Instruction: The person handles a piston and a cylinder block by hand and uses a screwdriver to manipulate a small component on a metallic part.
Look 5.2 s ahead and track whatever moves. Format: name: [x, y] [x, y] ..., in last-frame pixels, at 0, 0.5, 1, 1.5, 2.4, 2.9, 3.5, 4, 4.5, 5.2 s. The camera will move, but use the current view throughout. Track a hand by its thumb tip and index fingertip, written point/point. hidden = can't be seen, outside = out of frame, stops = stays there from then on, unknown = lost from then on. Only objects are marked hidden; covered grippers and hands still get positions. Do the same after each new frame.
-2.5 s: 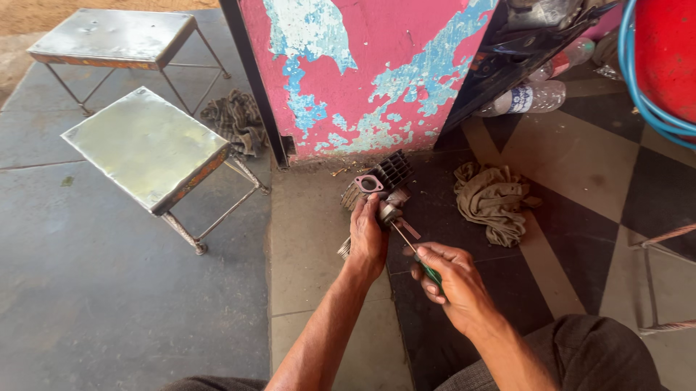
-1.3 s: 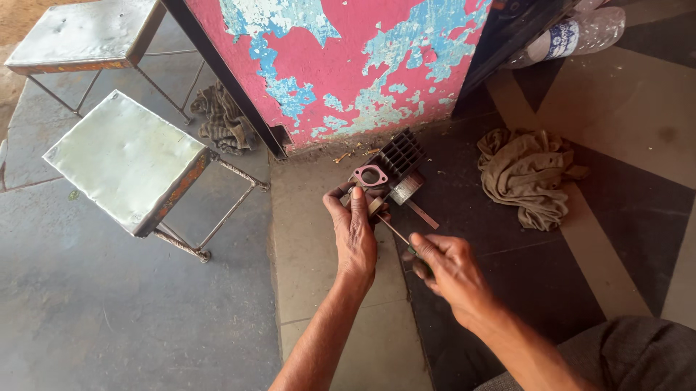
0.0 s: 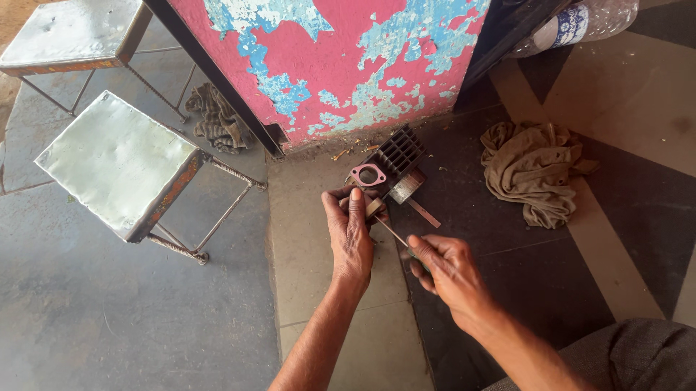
green-handled screwdriver: [410, 249] [407, 250] [404, 248] [403, 249] [411, 248] [473, 223] [449, 254] [449, 262] stops
small flanged metal tensioner: [372, 206] [371, 207] [372, 206] [371, 205] [368, 208] [363, 208] [388, 214] [392, 209] [393, 206] [386, 208]
left hand: [353, 192]/[359, 193] [353, 190]/[359, 193] [355, 191]/[362, 195] [351, 191]/[359, 197] [350, 191]/[357, 198] [341, 191]/[356, 193] [371, 197]/[395, 197] [368, 187]/[403, 189] [366, 185]/[404, 186] [360, 180]/[389, 190]
right hand: [408, 242]/[408, 260] [407, 242]/[403, 262] [398, 250]/[399, 263] [395, 251]/[398, 267] [402, 254]/[404, 265] [469, 225]/[479, 218] [430, 245]/[431, 237] [430, 242]/[435, 235] stops

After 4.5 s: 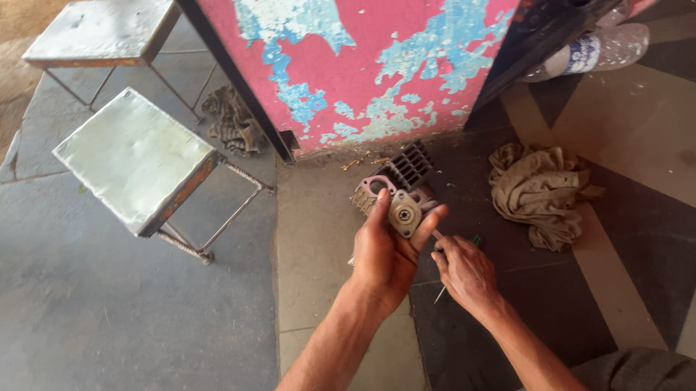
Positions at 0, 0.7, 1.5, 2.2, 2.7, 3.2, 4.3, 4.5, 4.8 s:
left hand: [379, 192]/[416, 195] [373, 187]/[401, 198] [411, 212]/[405, 197] [417, 221]/[406, 200] [416, 219]/[404, 195] [414, 223]/[411, 191] [408, 205]/[404, 196] [394, 201]/[403, 197] [387, 203]/[404, 200]
right hand: [434, 253]/[440, 248] [436, 249]/[442, 247] [427, 215]/[426, 203] [425, 218]/[422, 205] [424, 214]/[418, 201] [433, 213]/[428, 198] [449, 206]/[429, 201] [441, 204]/[431, 207] [438, 206]/[429, 207]

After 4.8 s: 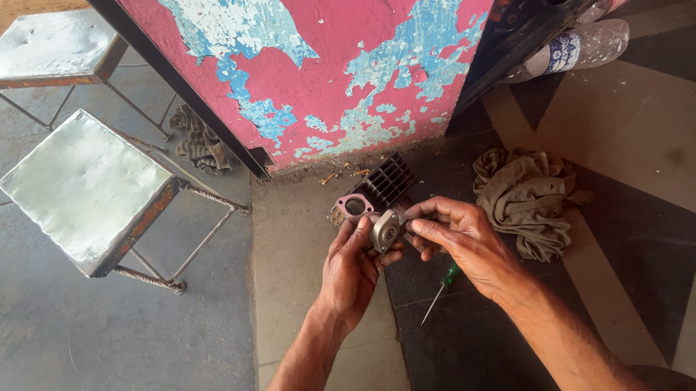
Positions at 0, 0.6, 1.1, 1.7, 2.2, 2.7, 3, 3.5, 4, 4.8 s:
small flanged metal tensioner: [385, 230] [401, 226] stops
left hand: [360, 220]/[379, 216] [377, 218]/[386, 212] stops

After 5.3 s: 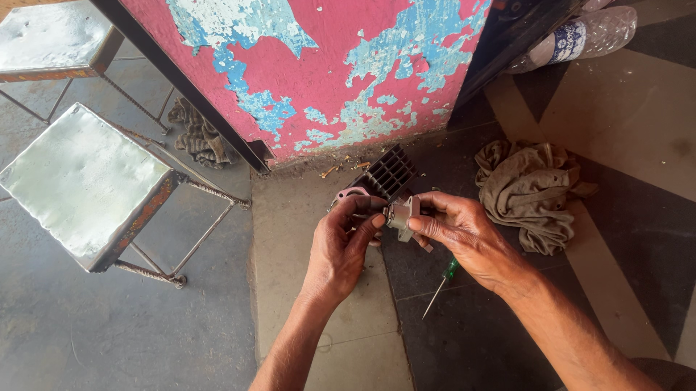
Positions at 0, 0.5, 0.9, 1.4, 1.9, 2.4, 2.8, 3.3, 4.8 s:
right hand: [411, 222]/[402, 217] [411, 223]/[402, 218] [412, 222]/[403, 216] [412, 223]/[402, 217] [425, 218]/[404, 218] stops

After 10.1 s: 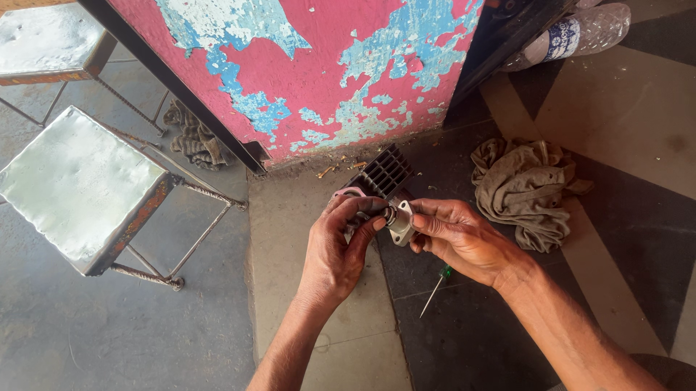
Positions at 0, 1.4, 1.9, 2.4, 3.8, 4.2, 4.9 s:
small flanged metal tensioner: [399, 222] [399, 222] [385, 220] [372, 225] stops
left hand: [385, 221]/[382, 203] [387, 220]/[380, 210] [397, 224]/[392, 208] [349, 205]/[373, 211] [360, 210]/[374, 208] [366, 212]/[380, 208] [372, 215]/[382, 205]
right hand: [419, 217]/[401, 221] [418, 220]/[398, 218] [407, 226]/[389, 217] [408, 224]/[394, 212] [390, 237]/[383, 214] [395, 233]/[388, 215] [396, 231]/[390, 211]

